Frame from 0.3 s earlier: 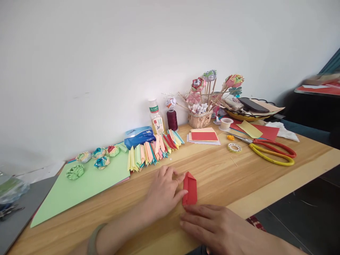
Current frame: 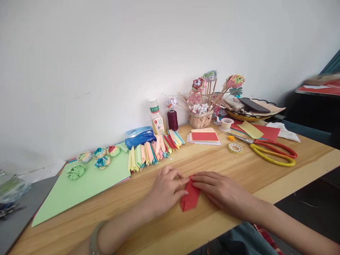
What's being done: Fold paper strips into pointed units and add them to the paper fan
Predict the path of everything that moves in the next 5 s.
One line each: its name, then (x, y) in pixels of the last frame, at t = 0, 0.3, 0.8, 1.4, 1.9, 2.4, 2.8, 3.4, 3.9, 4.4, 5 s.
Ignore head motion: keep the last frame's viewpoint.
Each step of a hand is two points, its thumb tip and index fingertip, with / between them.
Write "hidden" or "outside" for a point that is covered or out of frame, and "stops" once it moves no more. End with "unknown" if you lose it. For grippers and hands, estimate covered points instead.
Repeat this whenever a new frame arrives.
red paper strip: (190, 194) (192, 186) (192, 186) (192, 183) (191, 183) (191, 183) (190, 182) (189, 186) (189, 187) stops
left hand: (187, 191)/(192, 180) (183, 187)/(186, 186) (185, 195)/(185, 189) (180, 187)/(183, 192) (185, 191)/(183, 192) (181, 186)/(183, 190) (180, 185)/(180, 186) (186, 189)/(191, 191) (185, 203)/(190, 192) (181, 207)/(188, 193) (189, 198)/(189, 198)
right hand: (203, 187)/(191, 184) (206, 190)/(198, 185) (204, 187)/(199, 187) (204, 182)/(203, 186) (201, 182)/(204, 187) (201, 178)/(203, 184) (201, 178)/(204, 182) (199, 208)/(187, 184) (201, 216)/(189, 182) (212, 203)/(197, 178) (199, 190)/(195, 190)

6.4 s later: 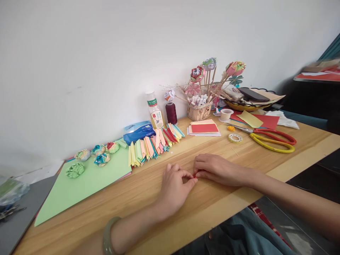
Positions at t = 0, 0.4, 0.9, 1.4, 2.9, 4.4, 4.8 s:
red paper strip: (194, 175) (193, 179) (192, 177) (193, 176) (200, 179) (190, 160) (187, 159)
left hand: (194, 179)/(193, 180) (188, 176)/(187, 183) (186, 177)/(185, 177) (183, 177)/(184, 179) (185, 184)/(196, 183) (179, 161)/(178, 166) (177, 160)/(177, 166)
right hand: (195, 174)/(198, 177) (193, 172)/(198, 176) (192, 171)/(199, 171) (199, 166)/(201, 170) (215, 185)/(198, 183) (196, 160)/(191, 154) (196, 150)/(197, 159)

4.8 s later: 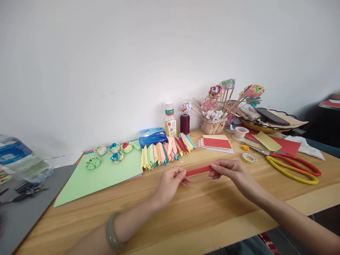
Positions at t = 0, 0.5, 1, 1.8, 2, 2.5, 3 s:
red paper strip: (198, 171) (183, 146) stops
red paper strip: (217, 143) (217, 143) (212, 151) (202, 167) (202, 190) (205, 188) (205, 185)
left hand: (189, 170)/(187, 176) (186, 168)/(185, 175) (187, 170)/(187, 176) (194, 184)/(195, 174) (200, 199)/(200, 201) (199, 198)/(201, 202) (194, 191)/(195, 187)
right hand: (210, 163)/(209, 173) (192, 150)/(186, 147) unknown

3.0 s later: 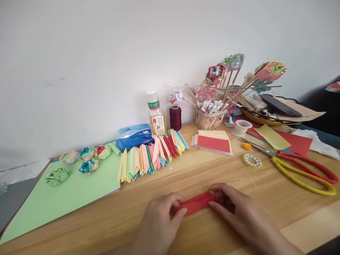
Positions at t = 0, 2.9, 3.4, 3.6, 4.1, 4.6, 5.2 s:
red paper strip: (197, 203) (192, 200) (193, 209) (192, 211) (195, 219) (206, 228) (205, 247)
right hand: (212, 199)/(209, 192) (224, 227)/(204, 204) (213, 226)/(196, 214) (222, 221)/(203, 206) (233, 211)/(216, 198) (214, 215)/(210, 211) (219, 248)/(207, 239)

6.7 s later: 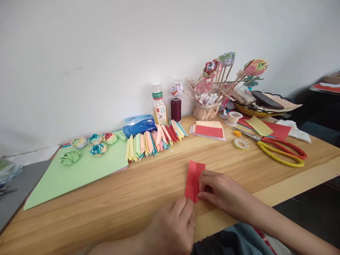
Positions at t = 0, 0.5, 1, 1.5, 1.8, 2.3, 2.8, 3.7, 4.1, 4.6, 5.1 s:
red paper strip: (194, 181) (195, 181) (194, 178) (198, 171) (197, 187) (204, 203) (206, 200) (207, 202) (207, 201) (207, 205) (197, 183)
left hand: (188, 214)/(193, 212) (195, 204)/(195, 208) (191, 196)/(189, 198) (182, 186)/(188, 183) (180, 187)/(187, 181) (185, 192)/(191, 184) (186, 190)/(190, 184) (186, 190)/(190, 184) (187, 188)/(190, 184) (175, 184)/(192, 185) (194, 203)/(199, 196)
right hand: (203, 193)/(206, 197) (204, 192)/(205, 197) (210, 191)/(202, 195) (205, 194)/(192, 188) (202, 205)/(189, 201) (199, 177)/(196, 178) (199, 177)/(192, 179) (200, 187)/(194, 186) (198, 186)/(193, 184) (231, 209)/(212, 197) (199, 201)/(200, 206)

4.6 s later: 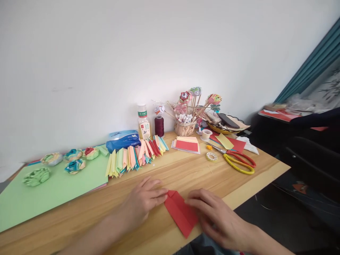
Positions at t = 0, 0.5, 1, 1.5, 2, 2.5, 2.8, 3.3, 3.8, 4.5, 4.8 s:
red paper strip: (181, 213) (173, 192) (170, 189) (169, 188) (169, 188) (169, 187) (170, 187) (173, 197) (173, 207) (168, 211) (169, 212)
left hand: (154, 196)/(169, 196) (169, 211)/(174, 205) (163, 209)/(168, 204) (164, 210)/(168, 203) (165, 208)/(167, 210) (166, 207)/(170, 202) (167, 204)/(167, 210) (160, 196)/(163, 195) (164, 196)/(164, 196) (162, 197)/(164, 196) (162, 200)/(166, 196)
right hand: (199, 213)/(184, 204) (173, 209)/(175, 215) (177, 204)/(170, 206) (176, 194)/(177, 199) (177, 193)/(178, 197) (177, 193)/(179, 197) (176, 193)/(177, 194) (173, 222)/(162, 207) (172, 185)/(174, 188) (170, 195)/(166, 199) (171, 197)/(167, 201)

